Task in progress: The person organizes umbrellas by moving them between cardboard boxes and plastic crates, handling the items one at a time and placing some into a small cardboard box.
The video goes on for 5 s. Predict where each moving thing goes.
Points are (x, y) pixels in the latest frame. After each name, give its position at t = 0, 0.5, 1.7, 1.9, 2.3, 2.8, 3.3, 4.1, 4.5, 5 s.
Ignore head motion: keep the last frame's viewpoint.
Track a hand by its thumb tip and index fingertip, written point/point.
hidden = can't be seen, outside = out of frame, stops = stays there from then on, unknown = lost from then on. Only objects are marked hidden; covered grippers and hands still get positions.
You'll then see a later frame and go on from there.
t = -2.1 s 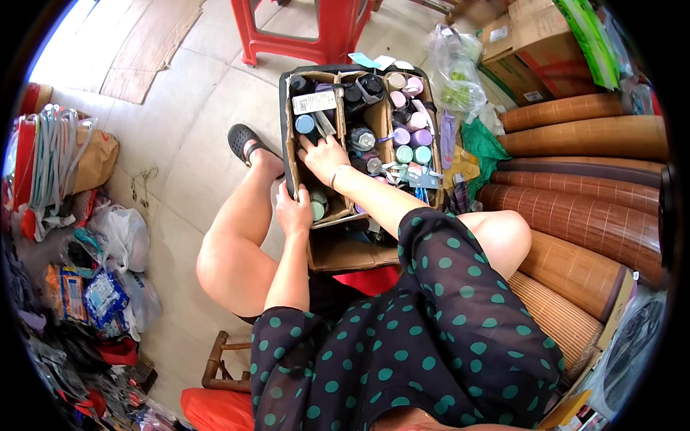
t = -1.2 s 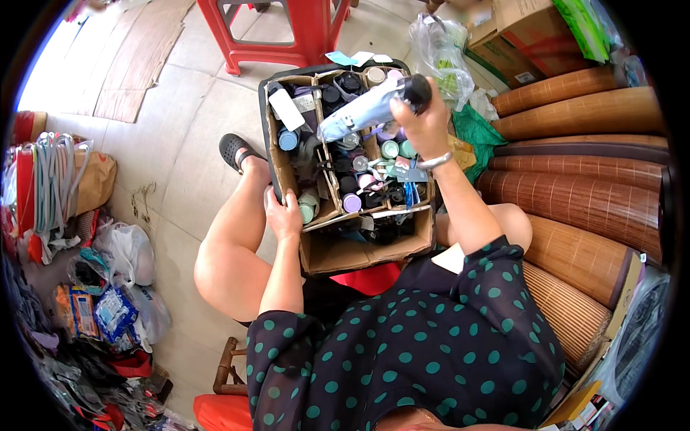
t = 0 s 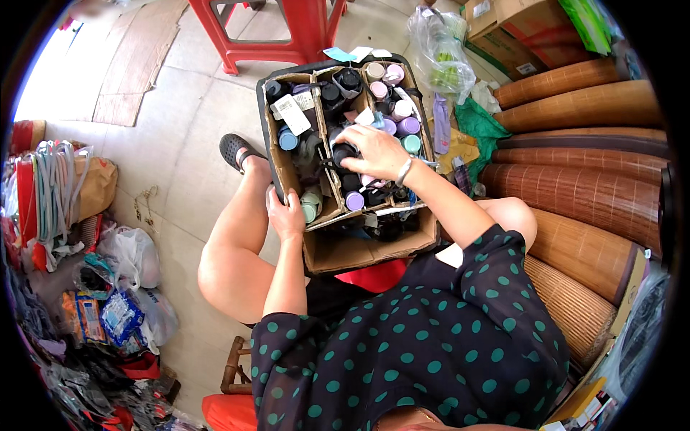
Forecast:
pale blue umbrella with black handle: (344, 151) (329, 117) (329, 117) (329, 117) (329, 117) (329, 117) hidden hidden hidden hidden
sky blue folded umbrella: (288, 140) (288, 140) (293, 125) (368, 97) (350, 132) hidden hidden (356, 128) stops
lavender folded umbrella with white tag: hidden hidden hidden (306, 122) (306, 122) (306, 122) (306, 122) (354, 87) (387, 124) (362, 120)
right hand: (348, 158)/(341, 142) (340, 120)/(341, 118) (296, 137)/(302, 103) (413, 76)/(433, 49) (351, 122)/(350, 113) (355, 134)/(349, 127) (308, 89)/(308, 84) (401, 72)/(418, 52) (417, 107)/(431, 94) (355, 121)/(367, 97)

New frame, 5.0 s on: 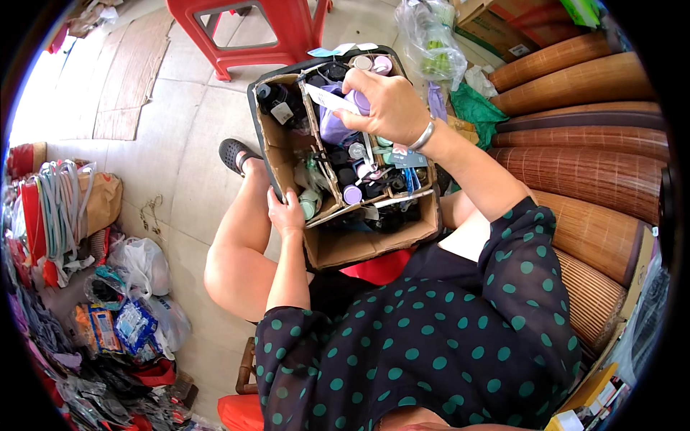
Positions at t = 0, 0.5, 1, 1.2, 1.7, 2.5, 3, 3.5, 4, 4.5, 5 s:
lavender folded umbrella with white tag: (345, 114) (321, 120) hidden hidden hidden hidden hidden hidden hidden (327, 121) (327, 121)
navy plaid folded umbrella: (266, 95) (266, 95) (266, 95) (266, 95) (266, 95) (266, 94) (286, 92) (415, 136) (463, 171) (466, 183) (436, 184)
left hand: (288, 189)/(273, 186) (286, 188)/(274, 184) (286, 192)/(276, 190) (286, 189)/(272, 187) (286, 192)/(275, 188) (294, 192)/(281, 187) (295, 190)/(284, 183) (286, 184)/(263, 178) (348, 156)/(352, 141) (365, 176)/(364, 154) (351, 152)/(350, 138)
right hand: (338, 116)/(348, 91) (313, 131)/(316, 110) (307, 137)/(316, 116) (308, 138)/(318, 113) (289, 137)/(291, 111) (276, 106)/(267, 82) (300, 86)/(296, 72) (464, 122)/(473, 118) (515, 165)/(522, 163) (516, 180)/(523, 177) (465, 186)/(477, 181)

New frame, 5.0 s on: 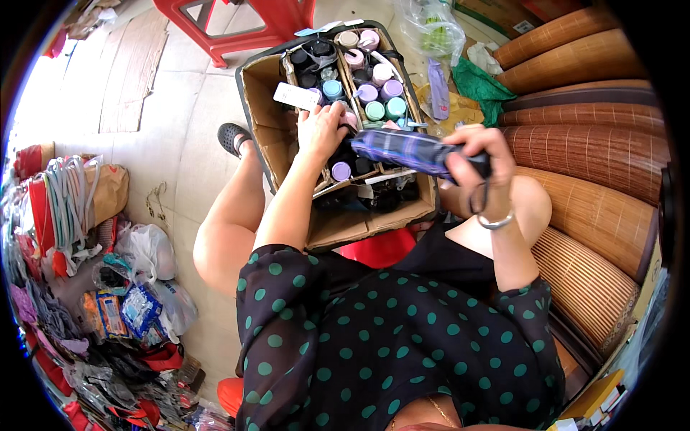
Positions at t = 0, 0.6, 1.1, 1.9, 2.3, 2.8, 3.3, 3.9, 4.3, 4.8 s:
navy plaid folded umbrella: (415, 152) (361, 128) (442, 129) (356, 158) (361, 132) (348, 147) hidden hidden hidden hidden
left hand: (343, 129)/(340, 115) (343, 144)/(341, 138) (350, 152)/(350, 147) (347, 171)/(347, 137) (357, 174)/(352, 159) (367, 180)/(362, 162) (345, 195)/(348, 178) (300, 188)/(300, 171) (291, 198)/(296, 176) (280, 185)/(269, 165)
right hand: (452, 156)/(465, 149) (359, 104)/(364, 94) (473, 113)/(488, 112) (359, 158)/(362, 150) (374, 107)/(381, 98) (352, 146)/(349, 138) (315, 131)/(326, 112) (315, 142)/(316, 117) (319, 127)/(320, 110) (388, 159)/(384, 152)

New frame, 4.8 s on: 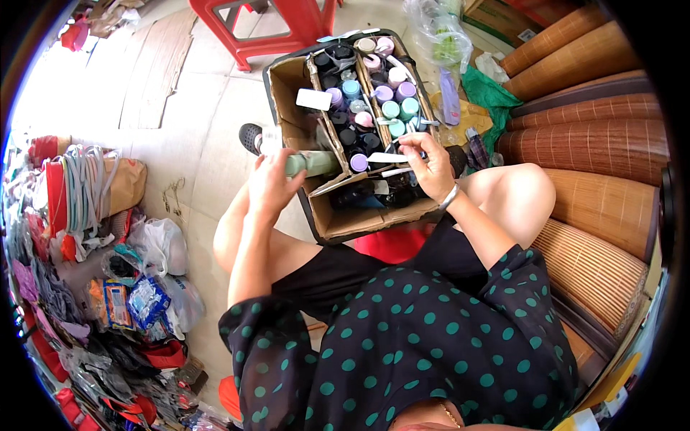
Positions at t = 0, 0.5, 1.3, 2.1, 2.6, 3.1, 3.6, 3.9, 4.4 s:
mint green folded umbrella: (308, 164) (394, 89) (516, 146) (482, 141) (474, 143) (469, 136) (390, 151) (374, 140) hidden
left hand: (302, 173)/(294, 154) (330, 123)/(304, 81) (364, 149)/(365, 132) (356, 157)/(355, 140) (354, 164)/(354, 155) (342, 136)/(337, 118) (335, 130)/(333, 117) (341, 133)/(337, 116) (283, 159)/(282, 148)
right hand: (404, 149)/(401, 143) (369, 136)/(377, 90) (511, 147)/(513, 130) (466, 149)/(470, 122) (462, 151)/(463, 126) (452, 148)/(455, 120) (367, 161)/(373, 141) (356, 160)/(355, 139) (296, 147)/(298, 114)

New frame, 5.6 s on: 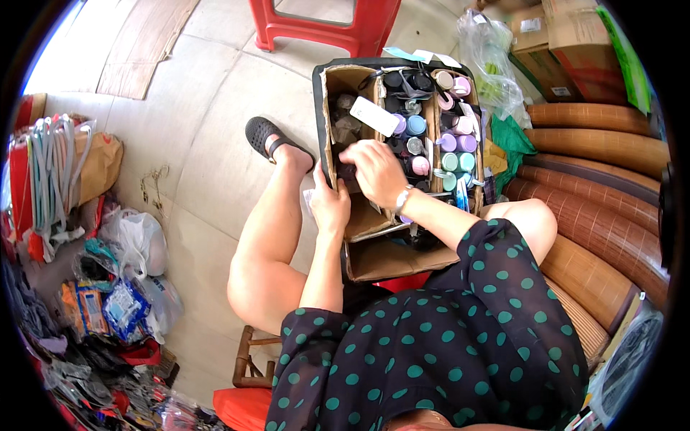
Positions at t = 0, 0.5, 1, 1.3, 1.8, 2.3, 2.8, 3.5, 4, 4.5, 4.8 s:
right hand: (359, 161)/(348, 149) (332, 119)/(333, 100) unknown

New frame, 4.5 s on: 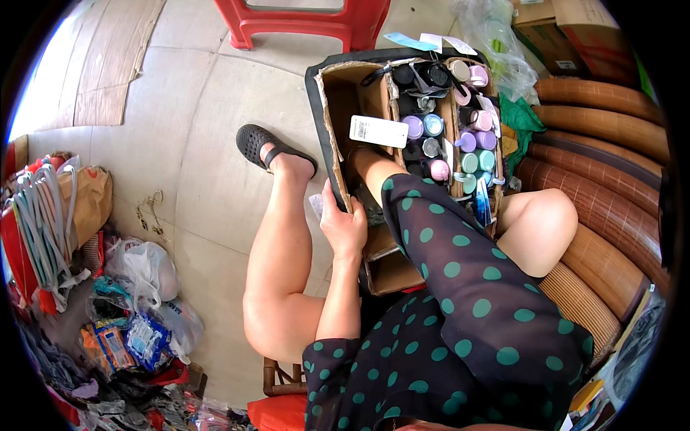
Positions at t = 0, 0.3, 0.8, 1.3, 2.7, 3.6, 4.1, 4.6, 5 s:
crumpled clear plastic bag with green print: hidden hidden hidden (371, 235) (391, 230) hidden hidden hidden hidden
small clear packet with blue item: hidden hidden hidden hidden hidden (559, 226) (535, 228) (522, 233) (642, 265)
left hand: (349, 200)/(328, 179) (348, 200)/(326, 180) (347, 200)/(325, 179) (336, 182)/(316, 174) (374, 228)/(368, 225) (544, 227)/(543, 207) (520, 235)/(517, 231) (506, 243)/(503, 238) (489, 245)/(489, 226)
right hand: (341, 147)/(338, 134) (345, 177)/(342, 165) (343, 186)/(342, 177) (373, 207)/(362, 197) (519, 161)/(515, 158) (570, 234)/(575, 227) (550, 233)/(540, 224) (518, 257)/(510, 248) (628, 274)/(622, 266)

